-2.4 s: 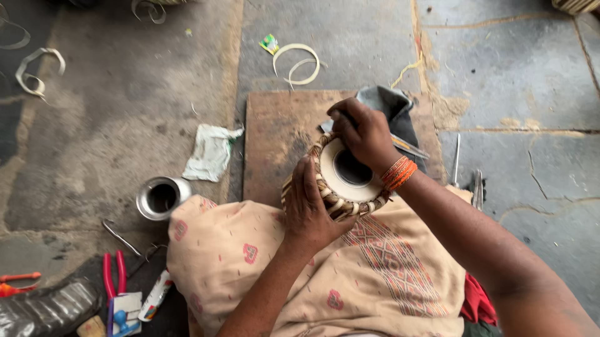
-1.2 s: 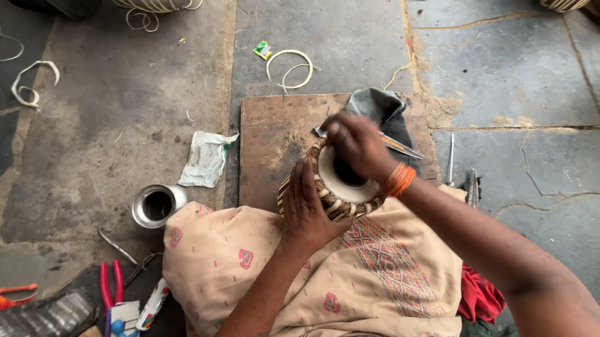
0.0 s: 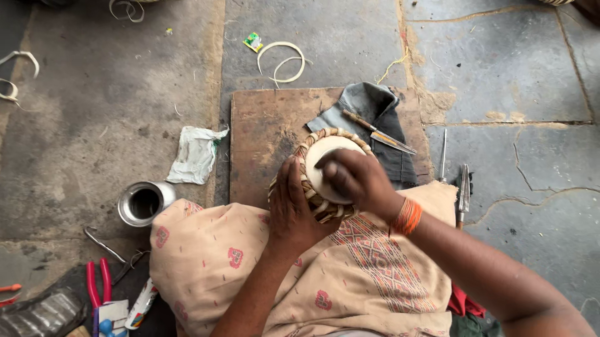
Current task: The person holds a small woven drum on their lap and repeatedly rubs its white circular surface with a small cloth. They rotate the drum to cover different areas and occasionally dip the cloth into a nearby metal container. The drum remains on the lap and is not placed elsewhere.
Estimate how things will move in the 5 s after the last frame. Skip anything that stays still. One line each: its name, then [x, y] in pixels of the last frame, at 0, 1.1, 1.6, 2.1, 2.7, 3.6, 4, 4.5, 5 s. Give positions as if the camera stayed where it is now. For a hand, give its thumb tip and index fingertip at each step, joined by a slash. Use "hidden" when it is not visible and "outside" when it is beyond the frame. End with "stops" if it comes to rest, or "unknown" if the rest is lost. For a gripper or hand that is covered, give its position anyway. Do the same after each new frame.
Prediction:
small dark polishing stone: [338, 168] hidden hidden hidden hidden hidden [342, 112] [338, 130] [334, 148]
left hand: [344, 211]/[294, 161] [343, 206]/[297, 156] [345, 212]/[298, 158] [344, 213]/[296, 158] [345, 201]/[302, 157] [350, 208]/[302, 155] [352, 208]/[305, 153] [354, 205]/[308, 153] [354, 199]/[307, 151]
right hand: [331, 162]/[326, 161] [323, 161]/[321, 154] [326, 149]/[327, 147] [335, 122]/[333, 130] [316, 154]/[315, 151] [326, 122]/[325, 124] [327, 116]/[326, 120] [325, 124]/[325, 126] [318, 135]/[318, 131]

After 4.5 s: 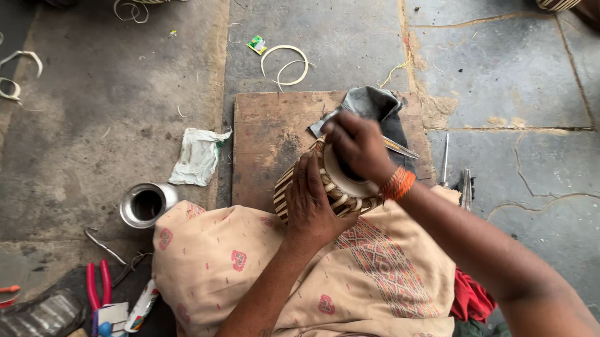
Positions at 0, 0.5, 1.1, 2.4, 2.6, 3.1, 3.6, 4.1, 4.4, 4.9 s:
small dark polishing stone: [342, 134] [338, 152] hidden [343, 172] [365, 136] stops
left hand: [357, 208]/[312, 156] [357, 203]/[311, 154] [357, 208]/[312, 153] [352, 212]/[302, 165] [350, 222]/[299, 168] [349, 219]/[298, 168] [346, 215]/[296, 165] [342, 221]/[294, 164] [346, 212]/[293, 163] [343, 218]/[292, 163]
right hand: [329, 127]/[329, 130] [323, 138]/[323, 135] [328, 121]/[327, 124] [327, 167]/[330, 160] [346, 141]/[351, 138] [338, 171]/[340, 163] [331, 178]/[333, 169] [347, 146]/[348, 146] [334, 163]/[333, 158] [346, 142]/[347, 142]

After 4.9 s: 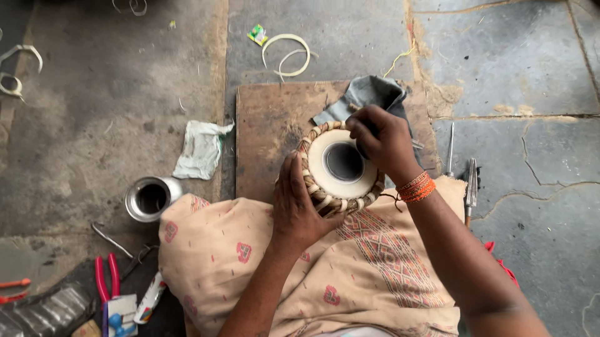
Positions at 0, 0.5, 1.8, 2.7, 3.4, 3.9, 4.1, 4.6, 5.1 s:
small dark polishing stone: [370, 127] hidden hidden hidden [350, 112] [353, 114] [354, 115] [357, 118] hidden
left hand: [348, 210]/[296, 155] [349, 210]/[299, 156] [354, 207]/[306, 155] [353, 206]/[307, 153] [360, 208]/[309, 156] [359, 204]/[310, 154] [360, 208]/[311, 156] [353, 211]/[304, 158] [350, 209]/[300, 159]
right hand: [350, 133]/[351, 133] [335, 157]/[338, 148] [322, 148]/[322, 143] [316, 132]/[320, 126] [329, 119]/[331, 116] [320, 129]/[320, 125] [326, 131]/[325, 124] [337, 125]/[340, 124] [328, 157]/[327, 146]

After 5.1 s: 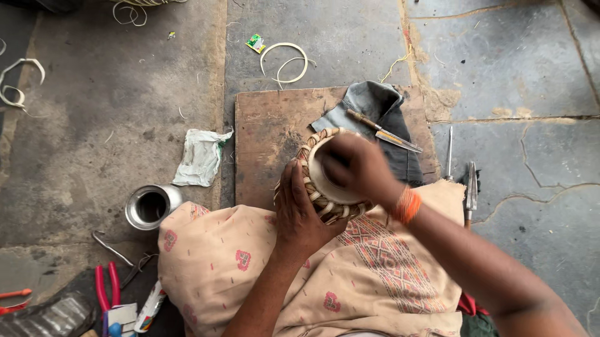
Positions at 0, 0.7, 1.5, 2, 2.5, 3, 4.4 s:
small laced drum (tabla): [329, 176] [330, 179] [332, 177] [336, 181] [344, 178] [337, 177] [303, 195]
small dark polishing stone: hidden hidden hidden hidden [358, 120] hidden [314, 166]
left hand: [348, 214]/[297, 165] [347, 219]/[295, 169] [351, 210]/[303, 163] [363, 209]/[316, 161] [361, 218]/[316, 163] [358, 215]/[307, 164] [316, 238]/[264, 191]
right hand: [326, 163]/[324, 152] [332, 160]/[331, 146] [326, 175]/[323, 163] [330, 149]/[329, 143] [336, 127]/[338, 124] [335, 148]/[337, 141] [290, 181]/[292, 164]

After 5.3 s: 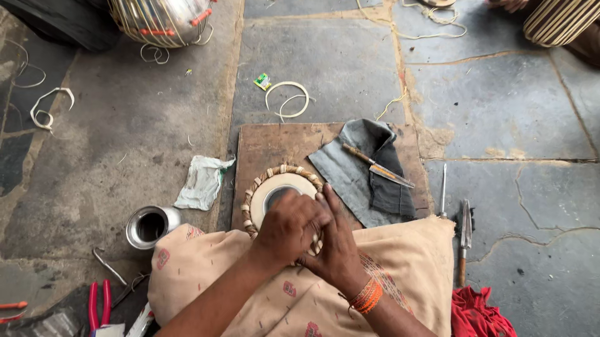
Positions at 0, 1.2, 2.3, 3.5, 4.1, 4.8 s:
small laced drum (tabla): [283, 206] [281, 205] [277, 205] [269, 209] [277, 210] [270, 209]
left hand: [314, 211]/[311, 204] [283, 187]/[278, 189] [272, 191]/[269, 191] [280, 189]/[282, 185] [280, 172]/[282, 168] [285, 175]/[286, 170]
right hand: [291, 255]/[321, 195] [294, 243]/[309, 180] [290, 242]/[301, 176] [287, 248]/[299, 185] [291, 246]/[307, 183] [287, 249]/[306, 181]

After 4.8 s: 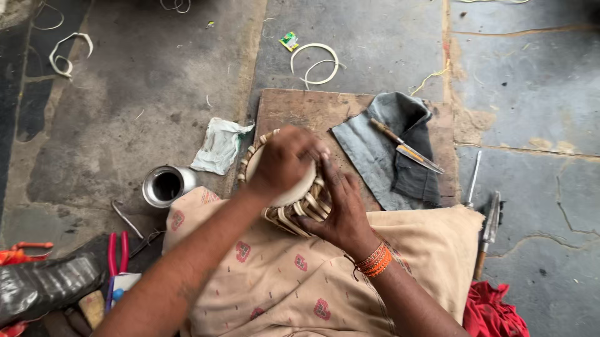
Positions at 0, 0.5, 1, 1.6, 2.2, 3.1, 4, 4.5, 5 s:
small dark polishing stone: hidden hidden hidden [282, 126] [296, 142] [316, 166] hidden hidden hidden
left hand: [306, 147]/[308, 141] [306, 127]/[300, 124] [310, 144]/[309, 133] [312, 132]/[304, 132] [315, 127]/[305, 128] [327, 148]/[318, 144] [309, 132]/[302, 128] [326, 143]/[319, 139] [299, 130]/[292, 139]

